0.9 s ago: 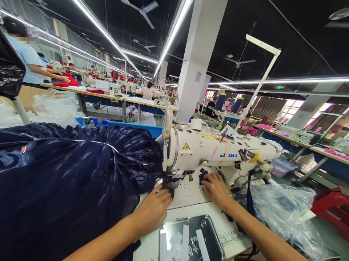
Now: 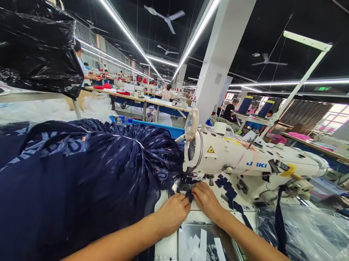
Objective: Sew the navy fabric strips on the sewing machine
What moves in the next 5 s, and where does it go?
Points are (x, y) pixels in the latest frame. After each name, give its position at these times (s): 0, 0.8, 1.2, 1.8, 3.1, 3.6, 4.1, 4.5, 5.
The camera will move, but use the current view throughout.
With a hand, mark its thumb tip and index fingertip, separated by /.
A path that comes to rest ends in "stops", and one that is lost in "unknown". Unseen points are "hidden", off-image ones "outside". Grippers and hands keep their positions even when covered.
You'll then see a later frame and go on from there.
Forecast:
navy fabric strip: (188, 196) (188, 193) (186, 189) (186, 186) (185, 184) stops
small navy fabric tab: (191, 194) (190, 192) (190, 191) (189, 187) (189, 182) stops
left hand: (184, 212)/(188, 209) (182, 211)/(189, 208) (185, 204)/(187, 202) (184, 199)/(186, 200) (177, 190)/(184, 189) (176, 195)/(185, 193) (175, 196)/(185, 193) (175, 196)/(185, 192) (174, 187)/(185, 186)
right hand: (195, 192)/(193, 197) (194, 192)/(192, 196) (195, 194)/(187, 193) (197, 192)/(187, 187) (193, 192)/(185, 190) (193, 193)/(185, 191) (192, 193)/(186, 192) (192, 193)/(186, 190) (192, 189)/(188, 187)

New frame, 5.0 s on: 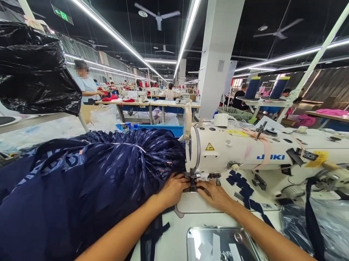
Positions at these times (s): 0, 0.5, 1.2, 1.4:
navy fabric strip: (191, 183) (183, 179) hidden hidden
left hand: (180, 189)/(192, 187) (181, 187)/(184, 182) (181, 187)/(187, 180) (181, 186)/(188, 181)
right hand: (200, 190)/(196, 188) (201, 181)/(194, 183) (199, 185)/(197, 185) (199, 185)/(196, 186)

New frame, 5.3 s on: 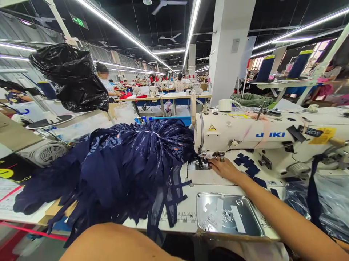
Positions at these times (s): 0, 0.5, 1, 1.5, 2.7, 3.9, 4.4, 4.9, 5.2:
navy fabric strip: (174, 202) (174, 202) (176, 186) (198, 177) (200, 171) stops
small navy fabric tab: hidden hidden hidden hidden (216, 168) (205, 170) (205, 171) (207, 171) (204, 173)
right hand: (212, 164)/(208, 162) (212, 164)/(209, 164) (211, 163)/(208, 163) (210, 160)/(208, 161) (215, 166)/(213, 166) (206, 169)/(206, 171) (205, 169)/(206, 171) (208, 167)/(207, 170) (217, 165)/(215, 167)

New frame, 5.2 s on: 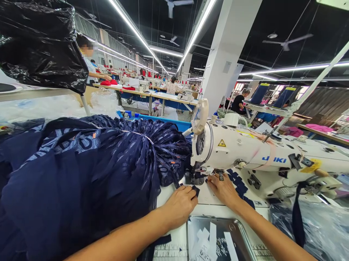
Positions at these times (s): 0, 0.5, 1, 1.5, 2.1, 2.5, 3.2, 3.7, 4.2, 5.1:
right hand: (210, 182)/(207, 183) (204, 185)/(202, 189) (209, 229)/(211, 240) (207, 183)/(205, 185) (197, 185)/(198, 190) (198, 186)/(198, 189) (199, 185)/(197, 189) (199, 186)/(196, 191) (197, 184)/(196, 190) (201, 189)/(194, 190)

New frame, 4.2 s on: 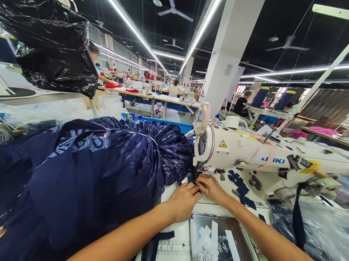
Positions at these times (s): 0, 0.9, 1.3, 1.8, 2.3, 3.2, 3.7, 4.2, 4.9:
navy fabric strip: (196, 187) (196, 190) (196, 190) (197, 183) (197, 182) (197, 178) stops
small navy fabric tab: (198, 188) (199, 190) (198, 192) (199, 185) (199, 184) (199, 179) (197, 176) stops
left hand: (191, 204)/(197, 201) (192, 202)/(197, 200) (192, 199)/(197, 197) (195, 194)/(197, 193) (195, 191)/(196, 191) (192, 189)/(198, 187) (189, 185)/(195, 185) (188, 191)/(195, 188) (185, 191)/(194, 184)
right hand: (199, 184)/(198, 189) (203, 188)/(196, 189) (203, 190)/(195, 189) (207, 185)/(196, 182) (208, 185)/(196, 180) (206, 182)/(197, 177) (204, 185)/(195, 183) stops

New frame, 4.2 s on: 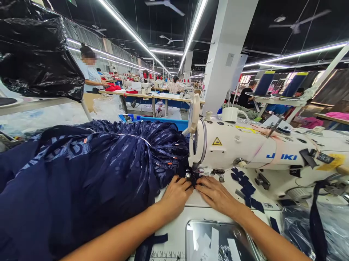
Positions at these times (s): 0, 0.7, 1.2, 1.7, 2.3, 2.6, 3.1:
navy fabric strip: (194, 180) (194, 178) (192, 178) (184, 172) (188, 176) stops
left hand: (185, 194)/(193, 191) (182, 195)/(193, 187) (180, 183)/(192, 182) (184, 180)/(184, 176) (183, 178)/(189, 173) (184, 177)/(189, 173) (186, 174)/(190, 170)
right hand: (202, 191)/(194, 189) (201, 190)/(194, 186) (202, 188)/(195, 181) (198, 175)/(195, 174) (200, 180)/(197, 179) stops

